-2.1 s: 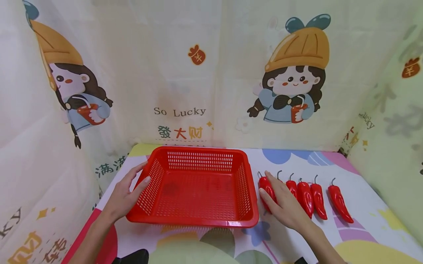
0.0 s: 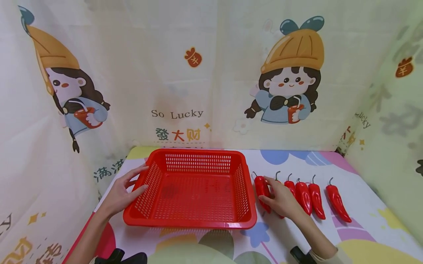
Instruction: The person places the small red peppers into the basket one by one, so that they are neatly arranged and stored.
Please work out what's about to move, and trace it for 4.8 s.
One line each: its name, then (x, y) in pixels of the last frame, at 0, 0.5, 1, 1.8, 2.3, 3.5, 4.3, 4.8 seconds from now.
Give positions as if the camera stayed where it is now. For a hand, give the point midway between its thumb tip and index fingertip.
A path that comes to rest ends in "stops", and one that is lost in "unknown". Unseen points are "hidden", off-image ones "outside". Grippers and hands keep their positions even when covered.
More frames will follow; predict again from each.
small red pepper: (262, 192) (262, 186) (265, 178) (256, 171) (245, 167) (213, 162) (193, 163) (185, 167)
right hand: (262, 190) (264, 184) (267, 176) (258, 168) (246, 166) (214, 159) (193, 160) (185, 163)

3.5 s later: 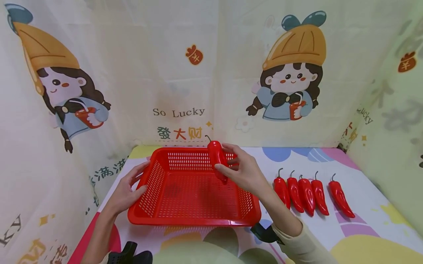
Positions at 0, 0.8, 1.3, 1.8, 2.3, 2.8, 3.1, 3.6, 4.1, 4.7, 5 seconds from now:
small red pepper: (217, 160) (197, 161) (189, 165) (183, 171) (179, 176) (176, 181) (175, 184) (175, 187) (172, 200) stops
right hand: (217, 157) (196, 158) (188, 162) (182, 167) (178, 173) (175, 179) (175, 181) (174, 184) (172, 185) (179, 179) (187, 177)

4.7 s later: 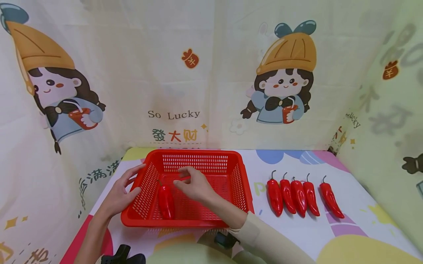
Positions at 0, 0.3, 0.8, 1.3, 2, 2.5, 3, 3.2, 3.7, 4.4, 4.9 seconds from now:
right hand: (174, 180) (182, 178) (195, 180) (205, 185) (220, 186) (231, 185) (245, 182) (249, 182) (255, 184) (268, 185) (273, 189)

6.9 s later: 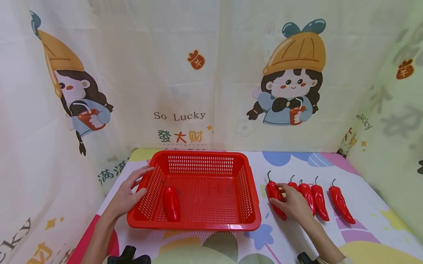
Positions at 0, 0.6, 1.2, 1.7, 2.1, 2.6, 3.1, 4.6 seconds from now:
small red pepper: (275, 199) (276, 194) (275, 189) (270, 183) (265, 177) (255, 174) (243, 173) (203, 183)
right hand: (275, 197) (276, 192) (276, 185) (272, 178) (267, 172) (257, 168) (243, 169) (200, 176)

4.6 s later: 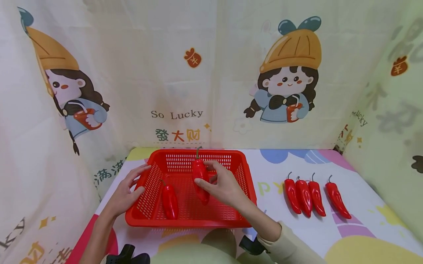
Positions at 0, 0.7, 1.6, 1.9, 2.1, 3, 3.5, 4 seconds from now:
small red pepper: (201, 180) (191, 186) (186, 198) stops
right hand: (198, 174) (188, 180) (186, 193) (184, 200) (184, 200) (189, 189) (197, 181) (210, 179)

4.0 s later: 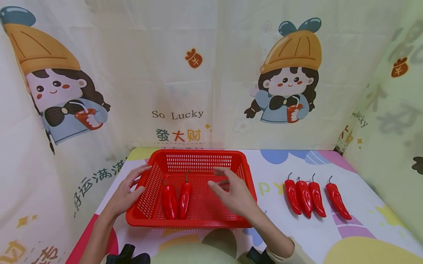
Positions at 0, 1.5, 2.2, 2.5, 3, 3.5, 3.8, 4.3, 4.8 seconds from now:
right hand: (210, 179) (245, 176) (257, 177) (260, 178) (267, 183) (269, 187) (273, 187) (280, 187) (286, 189)

